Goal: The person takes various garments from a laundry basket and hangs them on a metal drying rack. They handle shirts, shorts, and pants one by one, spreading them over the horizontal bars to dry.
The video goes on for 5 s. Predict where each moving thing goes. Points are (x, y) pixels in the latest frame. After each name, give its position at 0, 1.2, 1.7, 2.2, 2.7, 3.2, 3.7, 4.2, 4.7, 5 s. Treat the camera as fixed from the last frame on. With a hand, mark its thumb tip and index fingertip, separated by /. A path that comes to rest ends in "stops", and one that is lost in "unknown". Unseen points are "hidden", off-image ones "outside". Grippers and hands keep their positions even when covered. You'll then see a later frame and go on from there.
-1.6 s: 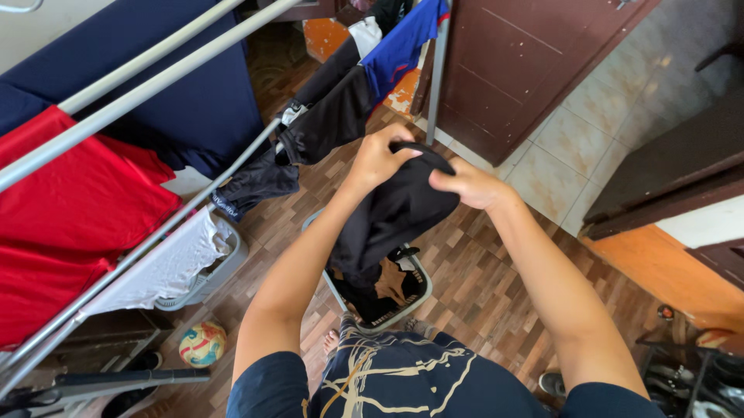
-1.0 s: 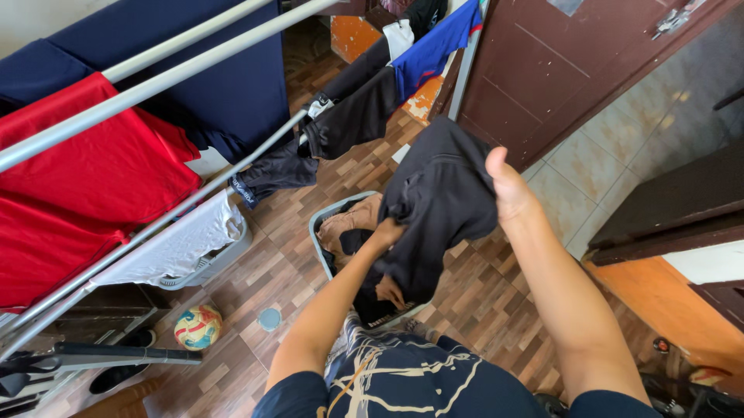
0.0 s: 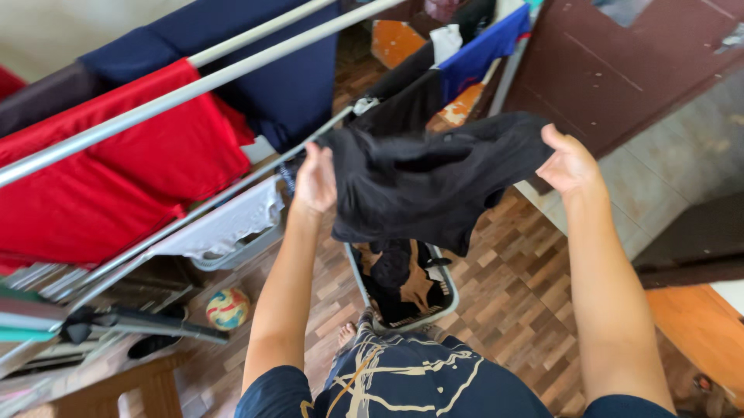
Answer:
black T-shirt: (424, 180) (260, 212) (153, 183) (170, 189) (162, 176) (64, 223) (35, 215) (36, 227) (25, 252) (127, 199)
left hand: (306, 142)/(339, 144) (48, 230)/(58, 251) (48, 197)/outside outside outside outside outside outside (178, 194)/(143, 165) (325, 196)/(306, 167)
right hand: (549, 127)/(532, 127) (382, 77)/(378, 74) (203, 106)/(185, 70) (191, 55)/(206, 61) (273, 82)/(285, 95) (196, 66)/(187, 53) (174, 68)/(168, 65) (181, 100)/(170, 96) (293, 147)/(274, 135) (408, 167)/(397, 146)

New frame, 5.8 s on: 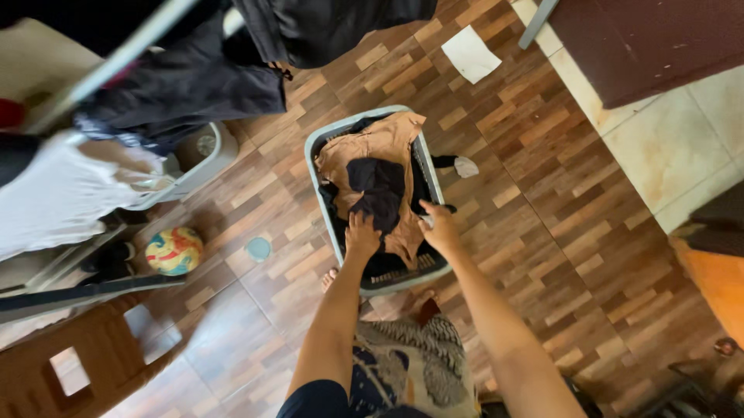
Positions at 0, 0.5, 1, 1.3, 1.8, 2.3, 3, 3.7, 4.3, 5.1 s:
dark charcoal shirt with white label: (377, 192) (377, 192) (403, 210) (422, 209) (391, 180) (400, 179) (342, 189) (385, 102) outside outside
left hand: (381, 232)/(372, 213) (372, 204)/(375, 184) (408, 230)/(405, 221) (390, 283)/(395, 271) (294, 171)/(322, 161) (63, 222)/(33, 130) (240, 350)/(177, 276) (65, 291)/(35, 272) outside unknown
right hand: (420, 220)/(421, 200) (405, 228)/(407, 212) (436, 214)/(424, 224) (448, 185)/(430, 182) (488, 228)/(460, 200) (629, 312)/(585, 276) unknown

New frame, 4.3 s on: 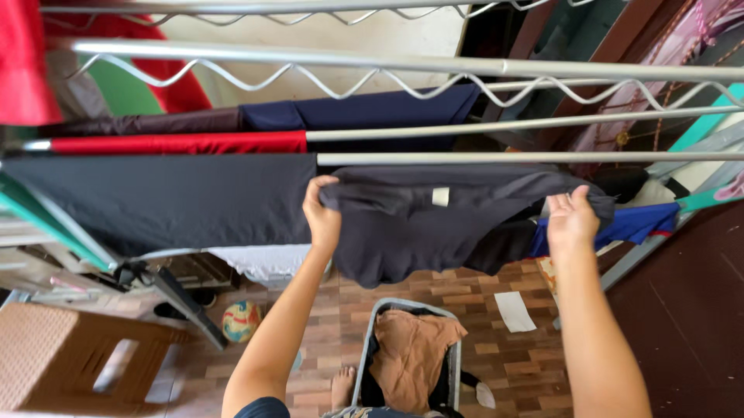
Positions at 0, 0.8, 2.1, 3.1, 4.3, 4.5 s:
dark charcoal shirt with white label: (436, 221) (427, 181) (428, 175) (427, 165) (435, 227) (435, 227)
left hand: (335, 190)/(334, 182) (343, 121)/(334, 115) (329, 152)/(320, 150) (347, 205)/(327, 204) (431, 340)/(432, 338) (419, 365)/(419, 364)
right hand: (586, 184)/(568, 182) (543, 123)/(551, 107) (542, 141)/(538, 147) (489, 208)/(489, 198) (525, 391)/(523, 379) (489, 417)/(491, 408)

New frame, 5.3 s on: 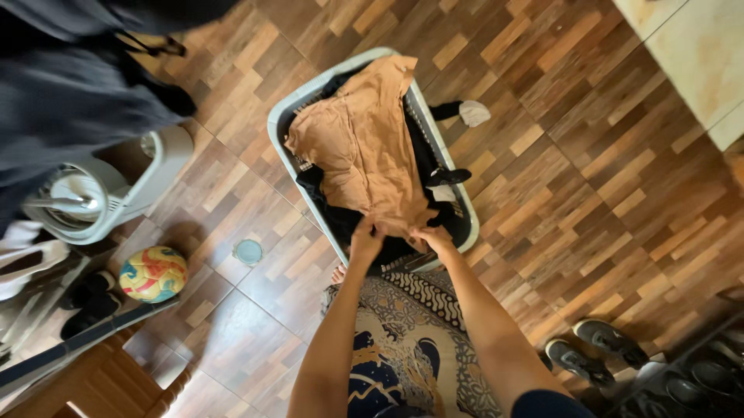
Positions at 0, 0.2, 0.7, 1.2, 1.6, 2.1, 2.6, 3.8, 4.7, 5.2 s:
tan uniform shirt with badge: (363, 151) (362, 135) (392, 159) (369, 88) (432, 45) outside outside outside outside outside
left hand: (388, 225)/(376, 213) (412, 235)/(391, 199) (343, 214)/(361, 176) unknown
right hand: (410, 223)/(411, 234) (410, 208)/(399, 218) (436, 217)/(468, 148) (375, 358)/(389, 321) outside unknown

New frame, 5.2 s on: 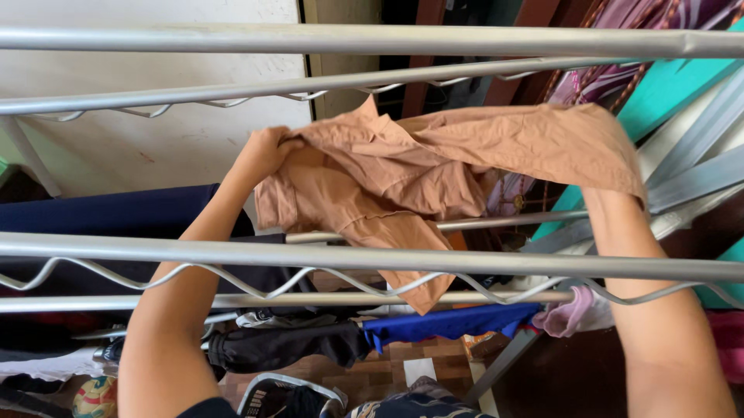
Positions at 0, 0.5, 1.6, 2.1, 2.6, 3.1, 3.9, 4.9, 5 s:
tan uniform shirt with badge: (424, 174) (387, 178) (395, 202) (401, 204) (392, 185) (407, 166) (404, 172) (407, 190) (406, 188)
left hand: (300, 142)/(292, 139) (278, 135)/(272, 157) (288, 147)/(276, 149) (282, 155)/(279, 149) (266, 154)/(257, 138) (253, 166)/(243, 149) (226, 154)/(216, 142) (256, 179)/(268, 172) (259, 175)/(266, 172)
right hand: (561, 123)/(553, 118) (467, 149)/(471, 153) (540, 177)/(549, 175) (402, 225)/(384, 210) (503, 119)/(511, 120) (577, 121)/(575, 105) (571, 121)/(565, 108) (561, 147)/(550, 137) (560, 148)/(551, 139)

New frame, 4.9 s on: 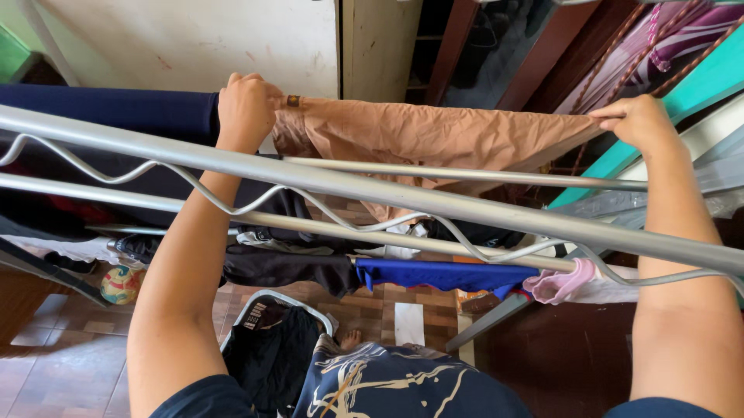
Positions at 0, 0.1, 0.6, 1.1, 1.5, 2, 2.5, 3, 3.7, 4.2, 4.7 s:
tan uniform shirt with badge: (424, 142) (423, 140) (443, 142) (437, 154) stops
black pants: (274, 354) (274, 354) (274, 354) (274, 354) (274, 354) (274, 354) (274, 354) (274, 354) (234, 391) (219, 400) outside
left hand: (268, 102)/(280, 96) (271, 98)/(279, 96) (300, 110)/(292, 104) (337, 163)/(328, 146) (246, 294)/(229, 254) (202, 397)/(186, 370) (248, 405)/(239, 398) (267, 389)/(260, 385) (251, 393)/(247, 405) outside/(150, 414) outside
right hand: (605, 122)/(596, 109) (603, 124)/(596, 111) (610, 113)/(598, 89) (491, 138)/(491, 122) (330, 247)/(321, 219) (224, 383)/(216, 366) (291, 380)/(288, 371) (297, 362)/(297, 359) (252, 414)/(247, 413) (282, 362)/(292, 352) (196, 401)/(197, 368)

